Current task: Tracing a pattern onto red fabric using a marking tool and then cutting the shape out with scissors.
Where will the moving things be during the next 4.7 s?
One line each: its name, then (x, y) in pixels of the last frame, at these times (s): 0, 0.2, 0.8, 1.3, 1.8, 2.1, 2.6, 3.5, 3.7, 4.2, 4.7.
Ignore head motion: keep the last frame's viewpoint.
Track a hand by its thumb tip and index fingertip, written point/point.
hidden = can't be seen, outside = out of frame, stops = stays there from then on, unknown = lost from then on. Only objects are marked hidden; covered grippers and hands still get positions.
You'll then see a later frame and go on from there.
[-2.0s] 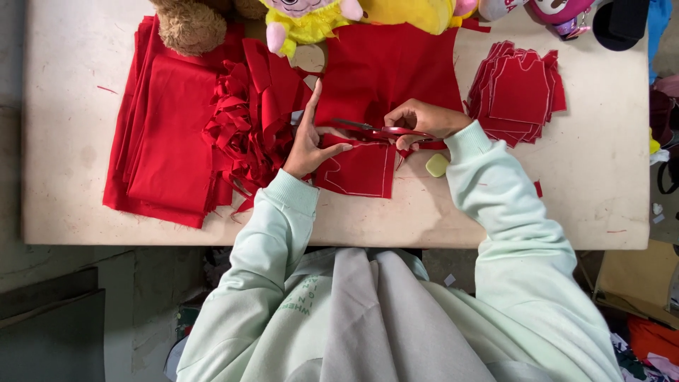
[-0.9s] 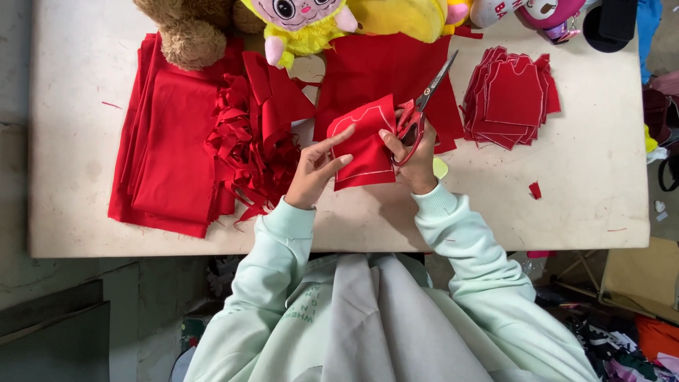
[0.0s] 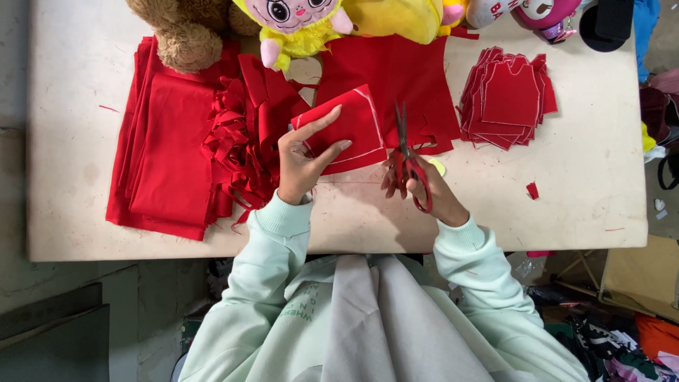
red-handled scissors: (404, 155) (397, 172) (394, 176) (396, 175) (396, 174) (400, 176) stops
red fabric piece with traced outline: (342, 129) (343, 126) (341, 128) (340, 126) (340, 126) (344, 127) (349, 129) (348, 126) (350, 128) stops
left hand: (352, 142)/(340, 108) (354, 141)/(339, 104) (352, 139)/(336, 102) (353, 143)/(334, 101) (353, 143)/(333, 99) (357, 144)/(338, 102) (361, 149)/(344, 106) (359, 144)/(340, 100) (362, 147)/(345, 102) stops
right hand: (407, 183)/(382, 170) (403, 209)/(383, 196) (402, 210)/(383, 193) (401, 205)/(388, 193) (398, 203)/(392, 196) (405, 207)/(390, 195) (404, 205)/(392, 194) (399, 199)/(394, 194) stops

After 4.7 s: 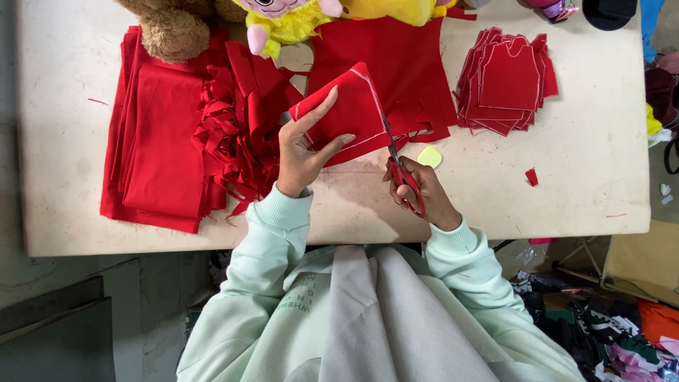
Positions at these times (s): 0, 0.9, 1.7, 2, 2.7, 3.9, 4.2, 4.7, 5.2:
left hand: (357, 136)/(337, 90) (359, 141)/(341, 93) (361, 147)/(347, 100) (361, 144)/(345, 94) (361, 144)/(343, 92) (362, 148)/(344, 93) (368, 158)/(355, 103) (365, 156)/(350, 99) (365, 150)/(351, 100)
right hand: (395, 190)/(385, 182) (393, 183)/(388, 180) (397, 183)/(386, 179) (395, 181)/(386, 178) (393, 179)/(383, 179) (391, 175)/(384, 180) stops

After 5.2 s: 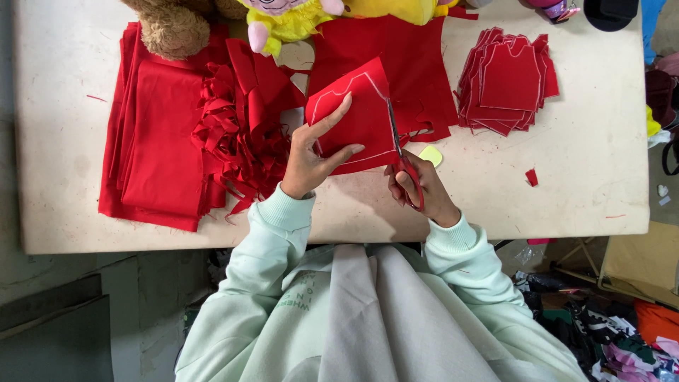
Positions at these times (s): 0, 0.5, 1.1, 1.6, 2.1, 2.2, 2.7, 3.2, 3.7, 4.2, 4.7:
red fabric piece with traced outline: (353, 119) (351, 124) (344, 127) (350, 136) (349, 129) (349, 135) (351, 131) (351, 132) (352, 131) stops
left hand: (366, 148)/(352, 98) (366, 155)/(354, 100) (354, 161)/(349, 98) (359, 167)/(360, 106) (358, 156)/(356, 104) (353, 147)/(354, 101) (358, 154)/(355, 98) (358, 156)/(354, 99) (361, 154)/(355, 98) (363, 156)/(357, 100) (365, 159)/(361, 102)
right hand: (397, 171)/(387, 177) (396, 174)/(390, 182) (401, 183)/(404, 182) (411, 184)/(402, 184) (406, 182)/(403, 183) (406, 183)/(401, 183) (404, 180)/(398, 183) (404, 179)/(396, 185) (402, 176)/(400, 185) (403, 175)/(396, 184) (403, 173)/(393, 180)

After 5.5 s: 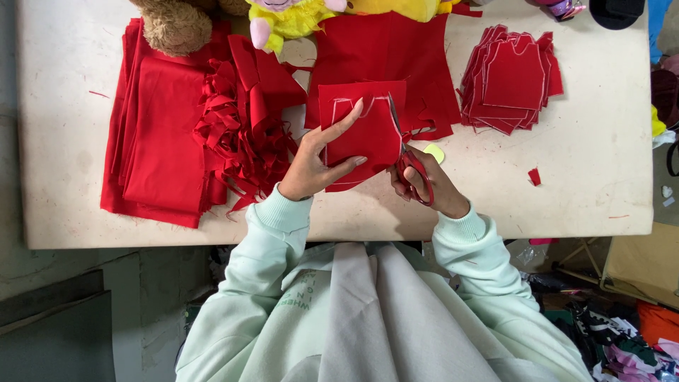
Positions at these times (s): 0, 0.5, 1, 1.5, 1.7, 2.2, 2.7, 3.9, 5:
red fabric piece with traced outline: (361, 134) (361, 132) (359, 132) (365, 138) (364, 138) (361, 117) (363, 117) (338, 102) (337, 101)
left hand: (370, 161)/(367, 104) (371, 160)/(367, 102) (371, 161)/(367, 104) (373, 168)/(374, 113) (371, 165)/(369, 109) (321, 125)/(322, 102) (348, 133)/(348, 109) (339, 126)/(328, 99) (338, 123)/(329, 95)
right hand: (404, 169)/(392, 178) (403, 164)/(393, 175) (398, 161)/(393, 175) (405, 162)/(390, 170) (405, 163)/(394, 172) (404, 149)/(395, 165) (394, 163)/(384, 168) (399, 172)/(390, 177) (400, 171)/(394, 173)

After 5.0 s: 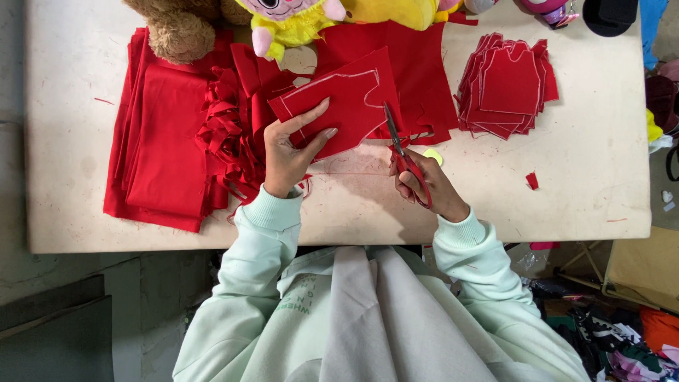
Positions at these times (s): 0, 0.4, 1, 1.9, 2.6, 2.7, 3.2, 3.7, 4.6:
red-handled scissors: (399, 151) (399, 149) (393, 148) (378, 151) (385, 161) stops
red fabric piece with traced outline: (337, 106) (337, 105) (345, 102) (358, 105) (352, 104) (350, 104) stops
left hand: (338, 127)/(330, 100) (337, 128)/(329, 99) (317, 113)/(298, 79) (344, 130)/(328, 102) (359, 128)/(342, 94) stops
right hand: (399, 174)/(393, 177) (397, 170)/(395, 179) (389, 162)/(390, 177) (371, 166)/(374, 177) (391, 187)/(379, 187) (390, 188)/(379, 188) (390, 191)/(384, 191) (387, 190)/(382, 191) (386, 186)/(376, 187)

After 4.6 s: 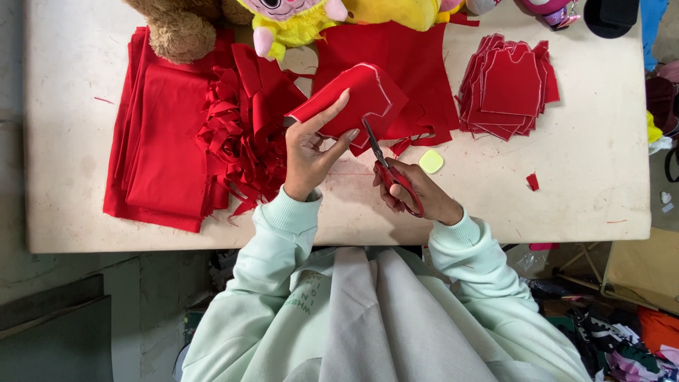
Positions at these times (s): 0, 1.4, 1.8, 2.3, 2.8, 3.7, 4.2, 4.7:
red-handled scissors: (383, 163) (384, 155) (384, 153) (391, 147) (399, 145) (401, 150) (405, 149) (410, 153)
red fabric piece with traced outline: (348, 106) (347, 105) (344, 102) (344, 102) (346, 110) (349, 121) (357, 124) (373, 126)
left hand: (356, 131)/(343, 91) (358, 125)/(340, 85) (358, 128)/(337, 85) (345, 129)/(322, 96) (341, 144)/(336, 128) (354, 156)/(340, 107) (349, 148)/(340, 111) (353, 155)/(345, 119)
right hand: (388, 187)/(377, 188) (390, 181)/(377, 183) (392, 180)/(376, 184) (395, 174)/(379, 181) (406, 170)/(388, 174) (413, 175)/(393, 181) (414, 171)/(390, 177) (410, 167)/(390, 178)

